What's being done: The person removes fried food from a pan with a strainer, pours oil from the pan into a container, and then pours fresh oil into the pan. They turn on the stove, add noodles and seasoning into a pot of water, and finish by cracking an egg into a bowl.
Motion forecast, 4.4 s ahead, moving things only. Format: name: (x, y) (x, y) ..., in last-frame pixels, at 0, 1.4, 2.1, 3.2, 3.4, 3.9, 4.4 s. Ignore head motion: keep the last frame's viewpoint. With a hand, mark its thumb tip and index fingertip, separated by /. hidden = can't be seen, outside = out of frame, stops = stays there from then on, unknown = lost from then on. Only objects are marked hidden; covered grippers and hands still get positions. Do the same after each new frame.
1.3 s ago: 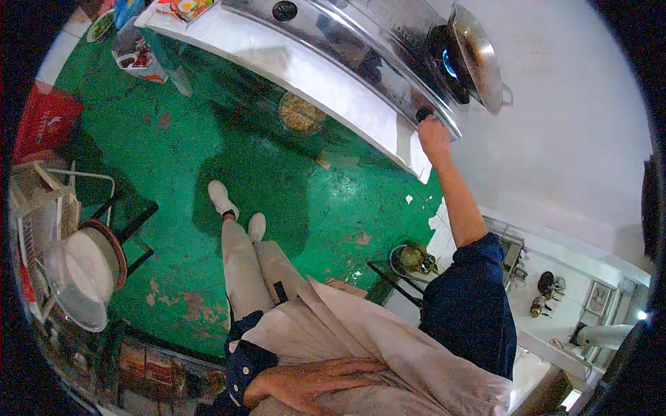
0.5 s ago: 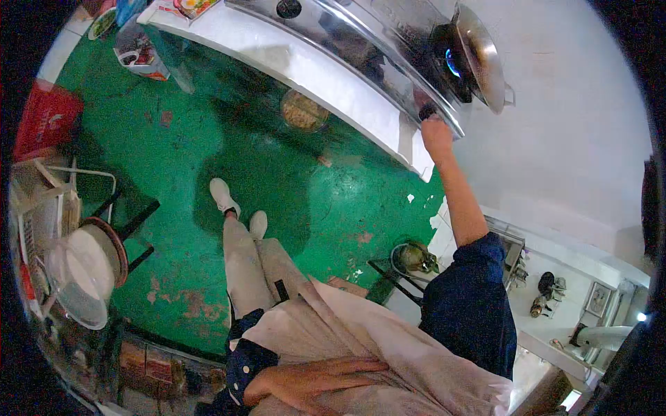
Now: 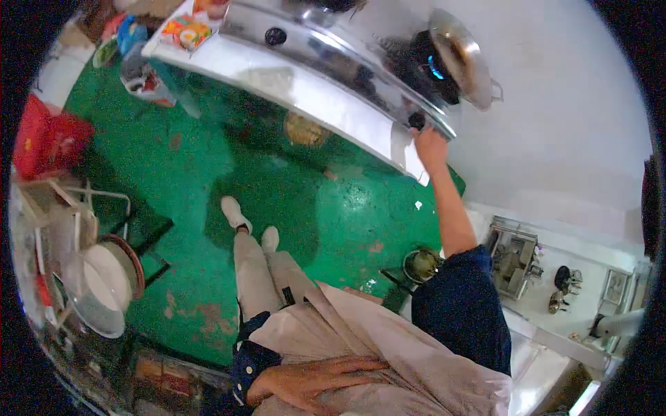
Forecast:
right hand: (413, 134)/(424, 137) (202, 405)/(204, 398) (199, 383)/(200, 380) (250, 353)/(252, 347) (221, 356)/(221, 350) (160, 257)/(163, 244) (177, 44)/(183, 15)

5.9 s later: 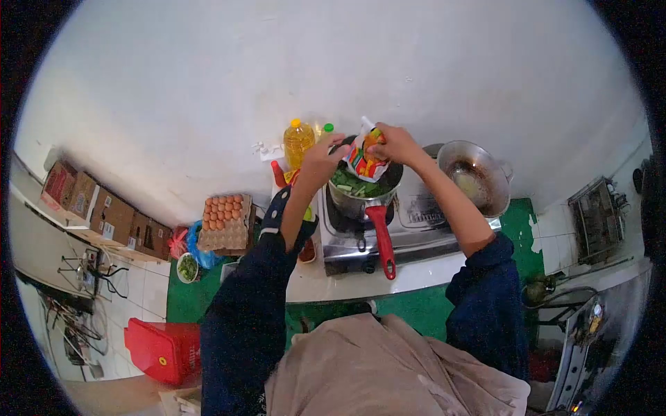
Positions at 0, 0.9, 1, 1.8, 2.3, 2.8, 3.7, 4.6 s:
instant noodle packet: (366, 154) (368, 156) (367, 156) (369, 156) (364, 144) (373, 138) (470, 220) outside
left hand: (346, 148)/(340, 137) (359, 139)/(347, 139) (360, 138)/(348, 138) (352, 137)/(348, 137) (354, 131)/(345, 129) (341, 113)/(333, 105) (457, 285)/(443, 245) outside
right hand: (372, 149)/(377, 133) (367, 143)/(370, 140) (370, 144)/(372, 141) (366, 147)/(369, 144) (369, 132)/(366, 127) (384, 122)/(378, 116) (474, 227)/(472, 221) outside

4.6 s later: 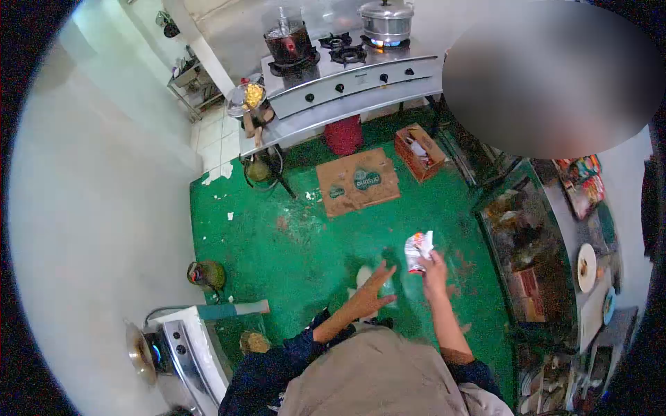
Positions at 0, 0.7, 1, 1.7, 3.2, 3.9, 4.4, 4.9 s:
instant noodle packet: (418, 252) (434, 155) (424, 155) hidden hidden hidden hidden hidden
wire strainer with wooden handle: (248, 99) (248, 99) (248, 99) (248, 99) (175, 151) (256, 410) outside (297, 403)
metal spatula with dark handle: hidden hidden hidden (249, 110) (187, 107) (182, 385) (173, 393) (175, 393)
pile of fried yellow food pieces: (254, 96) (254, 96) (254, 96) (254, 96) (180, 142) (248, 402) outside (285, 402)
left hand: (393, 298)/(393, 268) (386, 218)/(383, 211) (393, 205)/(388, 202) (303, 195)/(306, 199) (215, 164)/(215, 168) (303, 379)/(303, 381) (302, 392)/(305, 393) (307, 382)/(310, 375)
right hand: (419, 259)/(421, 250) (437, 160)/(439, 156) (422, 159)/(424, 156) (372, 138)/(369, 141) (216, 96)/(214, 100) (187, 370)/(193, 369) (185, 398)/(183, 391) (306, 375)/(308, 373)

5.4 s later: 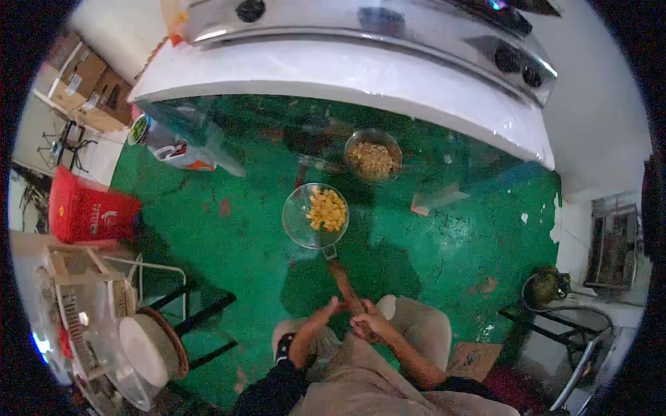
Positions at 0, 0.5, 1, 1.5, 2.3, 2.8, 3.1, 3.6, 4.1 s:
wire strainer with wooden handle: (315, 216) (368, 229) (378, 197) (382, 174) (383, 173) (377, 172) (355, 228) (557, 347) hidden
pile of fried yellow food pieces: (327, 209) (377, 224) (391, 177) (379, 162) (373, 160) stops
clear plastic table cover: (333, 146) (363, 165) (348, 193) (332, 202) (332, 199) (331, 195) (343, 171) (338, 159) (338, 159)
left hand: (334, 298)/(341, 300) (340, 178)/(341, 172) (332, 213)/(338, 204) (329, 223)/(334, 214) (329, 225)/(334, 216) (331, 225)/(335, 215) (335, 205)/(336, 192) (324, 312)/(326, 295) (379, 369)/(376, 374)
right hand: (354, 318)/(356, 304) (381, 308)/(384, 300) (386, 265)/(391, 257) (395, 226)/(401, 213) (391, 237)/(397, 225) (377, 247)/(385, 239) (379, 303)/(381, 296) outside unknown

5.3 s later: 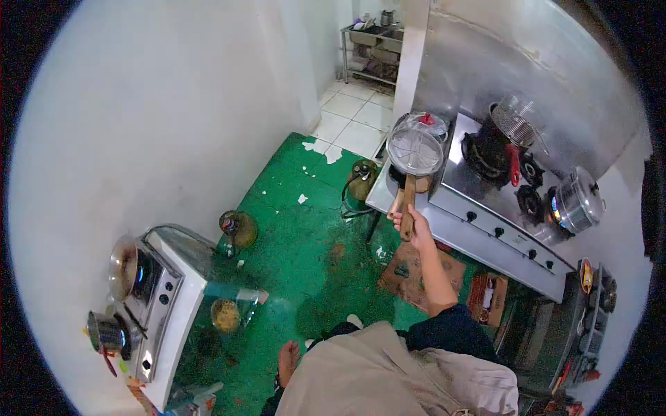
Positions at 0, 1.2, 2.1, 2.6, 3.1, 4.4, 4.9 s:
metal spatula with dark handle: (132, 317) (132, 317) (132, 317) (132, 317) (123, 310) (84, 331) (76, 325)
left hand: (289, 343)/(293, 341) (123, 402)/(111, 389) unknown
right hand: (411, 205)/(401, 209) (247, 220)/(249, 204) (139, 353)/(140, 351) (137, 341)/(138, 339) (139, 329)/(137, 319) (79, 324)/(80, 323) (77, 322)/(75, 319)

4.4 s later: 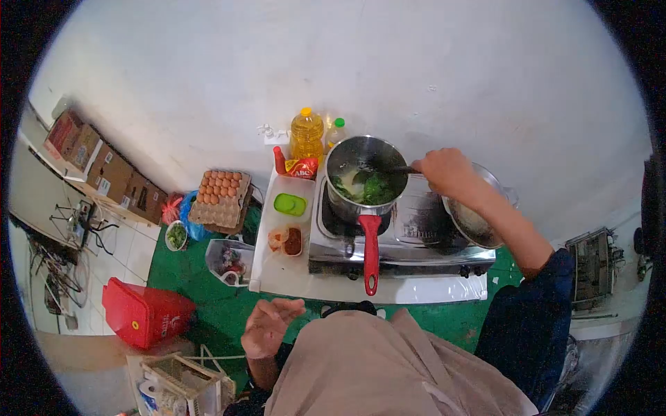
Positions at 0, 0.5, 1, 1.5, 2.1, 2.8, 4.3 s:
metal spatula with dark handle: (395, 171) (417, 158) (446, 256) (420, 218) (430, 231) hidden hidden
left hand: (271, 334)/(275, 317) (266, 331)/(273, 312) (265, 319)/(268, 299) (274, 332)/(276, 312) (335, 393)/(343, 391) (525, 397)/(522, 400) unknown
right hand: (432, 174)/(427, 172) (465, 193)/(456, 176) (467, 316)/(465, 305) (416, 254)/(420, 253) (418, 309)/(421, 303) outside unknown

